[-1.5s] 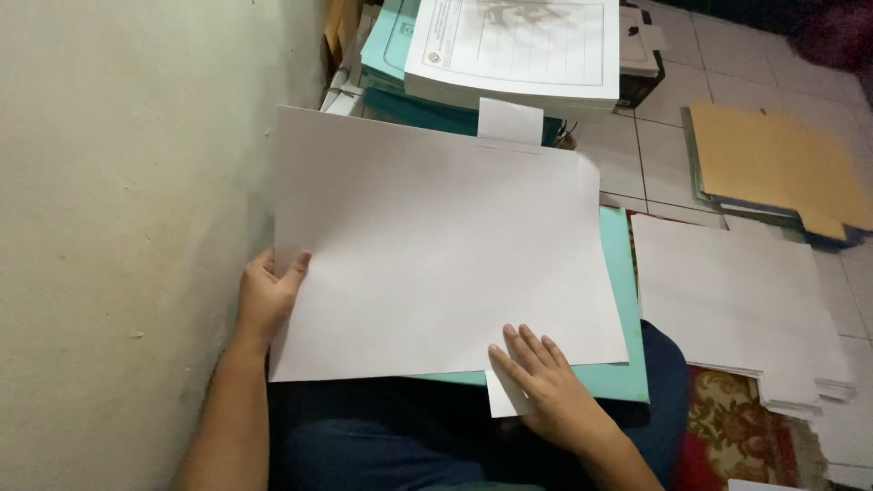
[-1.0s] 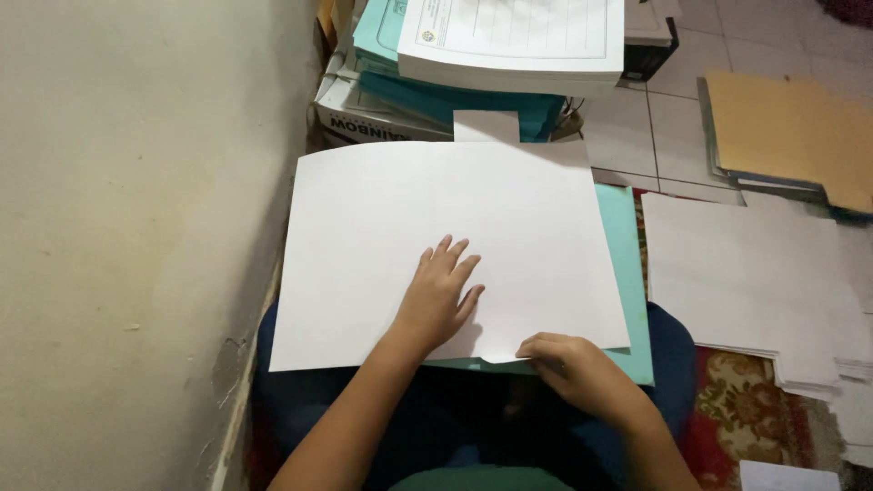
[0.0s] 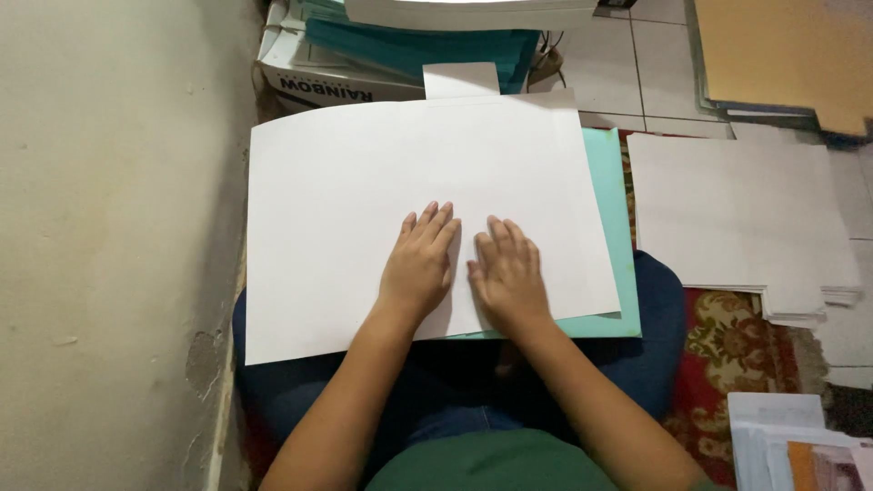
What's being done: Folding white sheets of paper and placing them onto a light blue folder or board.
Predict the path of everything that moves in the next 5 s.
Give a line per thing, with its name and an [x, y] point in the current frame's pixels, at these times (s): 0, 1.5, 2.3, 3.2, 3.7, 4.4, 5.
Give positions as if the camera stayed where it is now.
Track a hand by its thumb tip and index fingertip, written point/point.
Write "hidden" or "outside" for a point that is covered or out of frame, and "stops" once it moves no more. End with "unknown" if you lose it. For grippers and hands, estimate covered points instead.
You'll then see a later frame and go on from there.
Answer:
left hand: [442, 250]/[459, 220] [436, 242]/[443, 213] [440, 157]/[418, 125] [461, 313]/[444, 268] [437, 142]/[416, 107] [440, 182]/[421, 147] [467, 272]/[463, 234]
right hand: [472, 262]/[478, 241] [476, 281]/[475, 240] [510, 270]/[519, 232] [508, 276]/[520, 231] [507, 271]/[517, 232] [504, 272]/[518, 233] [484, 273]/[504, 232]

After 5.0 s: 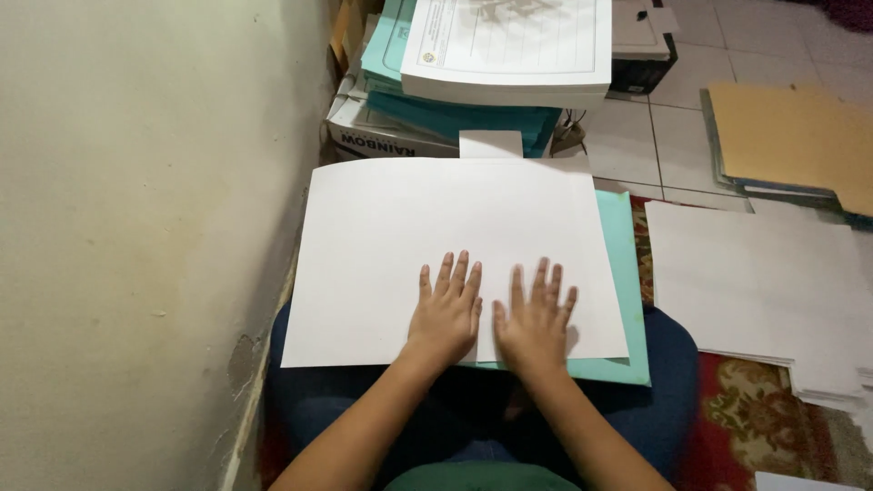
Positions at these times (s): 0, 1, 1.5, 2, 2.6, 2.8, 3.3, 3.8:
white paper folder sheet with flaps and printed cover: [453, 259] [455, 257] [455, 256] [450, 252] [424, 249] [420, 258] [405, 256] [404, 256]
left hand: [480, 299]/[480, 266] [461, 290]/[461, 256] [453, 282]/[453, 257] [456, 286]/[457, 258] [509, 339]/[520, 315] [513, 347]/[518, 312] [522, 345]/[514, 299] [518, 342]/[510, 297]
right hand: [497, 303]/[517, 268] [479, 307]/[501, 268] [510, 295]/[531, 259] [614, 322]/[633, 306] [552, 314]/[564, 280] [551, 322]/[561, 288] [529, 322]/[516, 313] [516, 286]/[513, 263]

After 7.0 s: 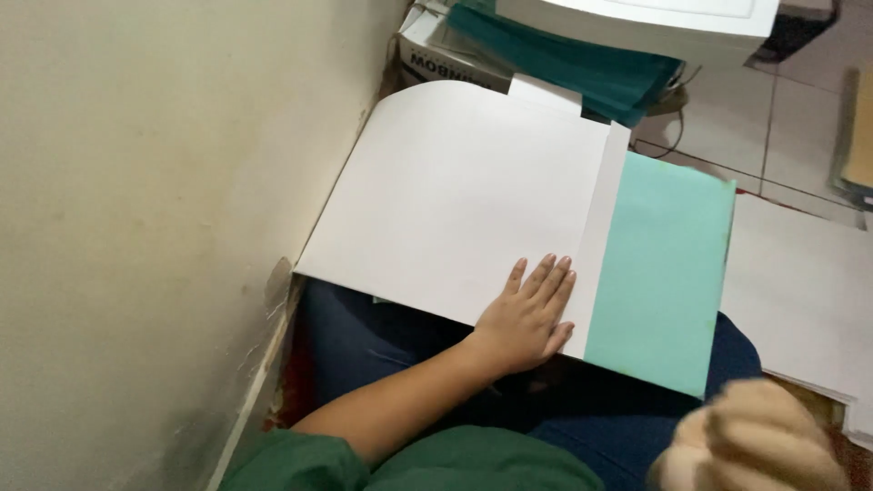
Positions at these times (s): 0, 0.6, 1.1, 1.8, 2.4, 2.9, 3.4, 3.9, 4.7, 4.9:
white paper folder sheet with flaps and printed cover: [467, 211] [477, 209] [474, 212] [468, 208] [465, 209] [468, 213] [464, 225] [464, 224] [582, 281] [649, 326]
left hand: [572, 326]/[574, 275] [573, 332]/[573, 283] [565, 377]/[583, 309] [540, 359]/[574, 297] [539, 358]/[574, 297] [530, 351]/[583, 318] [522, 372]/[571, 347] [525, 368]/[573, 339] outside/[585, 489] [517, 443]/[525, 414]
right hand: [681, 473]/[698, 456] [591, 316]/[593, 300] [591, 264]/[604, 231] [588, 234]/[608, 200] [590, 217]/[611, 184] [579, 263]/[604, 226] [602, 212]/[631, 178] [590, 245]/[619, 206] [733, 267]/[742, 246] [738, 304]/[755, 291]

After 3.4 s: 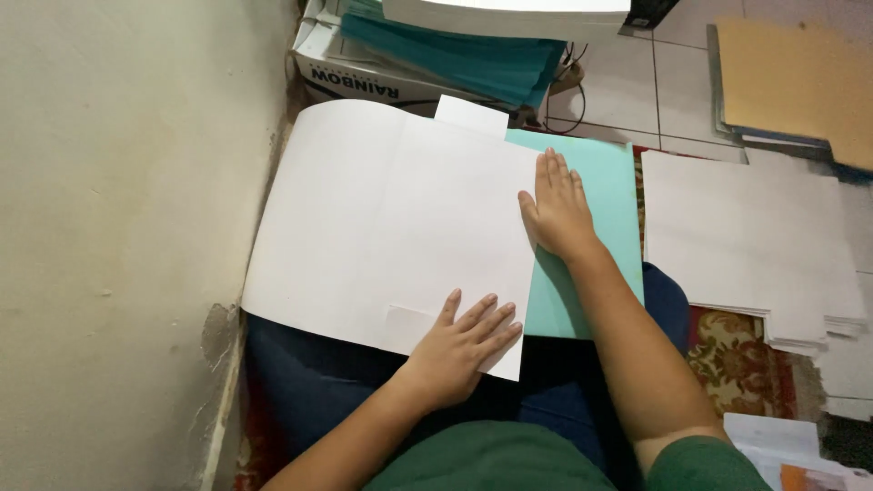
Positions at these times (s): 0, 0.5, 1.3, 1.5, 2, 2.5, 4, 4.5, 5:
white paper folder sheet with flaps and printed cover: [396, 232] [395, 230] [510, 263] [576, 292] [495, 214] [491, 218] [493, 222] [489, 222] [487, 219]
left hand: [480, 361]/[520, 326] [483, 357]/[520, 318] [523, 480]/[531, 465] [458, 441]/[462, 409] [377, 161]/[364, 137] [476, 203]/[452, 161] [483, 185]/[453, 145] [440, 190]/[414, 157] [417, 209]/[387, 175]
right hand: [523, 193]/[542, 156] [519, 226]/[537, 184] [642, 220]/[647, 200] [654, 253]/[665, 238] [595, 236]/[620, 214] [517, 255]/[539, 225] [546, 177]/[572, 139] [514, 168]/[541, 134] [556, 216]/[582, 182]

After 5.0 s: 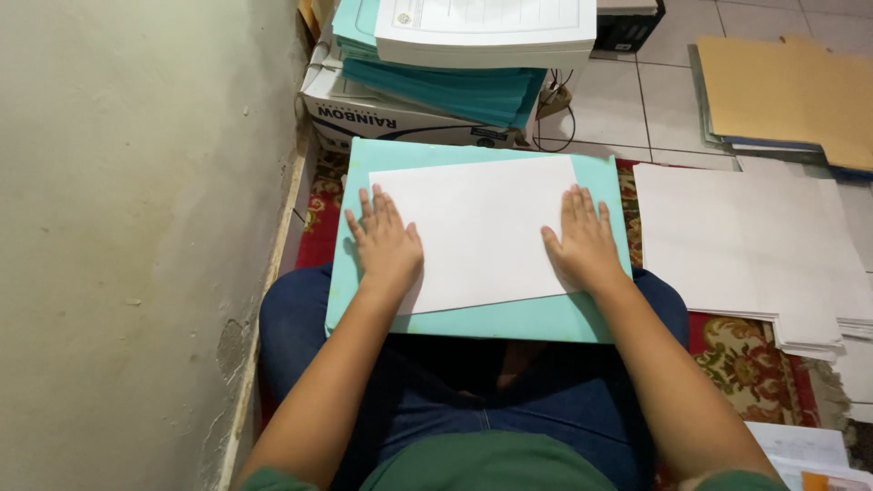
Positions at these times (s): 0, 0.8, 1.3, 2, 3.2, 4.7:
left hand: [412, 226]/[384, 197] [405, 197]/[383, 172] [468, 244]/[458, 212] [396, 203]/[371, 178] [387, 200]/[373, 171] [471, 280]/[458, 240]
right hand: [542, 227]/[566, 195] [543, 191]/[565, 164] [479, 228]/[485, 191] [534, 201]/[552, 172] [561, 210]/[576, 182] [494, 203]/[522, 175]

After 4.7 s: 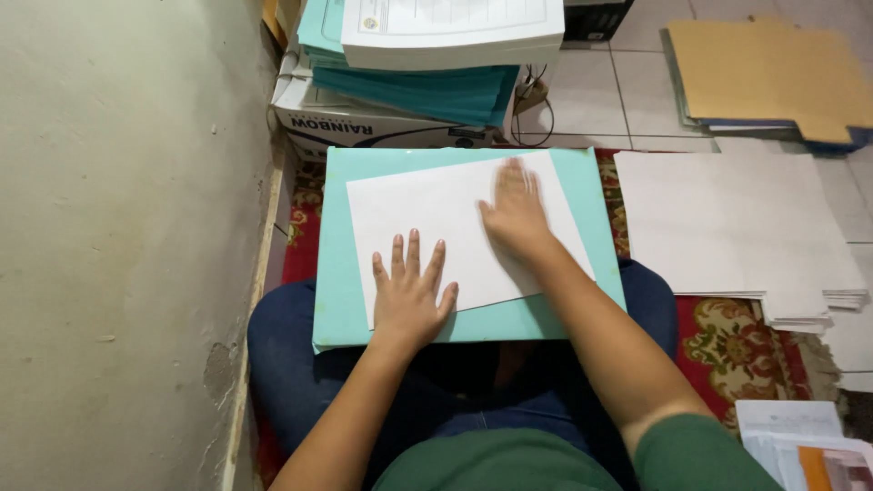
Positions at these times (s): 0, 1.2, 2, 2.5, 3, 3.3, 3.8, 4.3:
white paper folder sheet with flaps and printed cover: [465, 236] [470, 233] [463, 273] [485, 179] [445, 219] [495, 90] [452, 4] [451, 15]
left hand: [457, 284]/[441, 244] [432, 201]/[412, 174] [495, 369]/[494, 293] [423, 300]/[436, 313] [347, 265]/[308, 265] [343, 148]/[321, 126] [373, 42]/[359, 31] [383, 48]/[344, 25]
right hand: [475, 203]/[502, 173] [538, 247]/[566, 217] [550, 249]/[558, 253] [520, 297]/[502, 307] [541, 291]/[537, 265] [599, 166]/[603, 137] [544, 22]/[553, 9] [537, 37]/[568, 7]

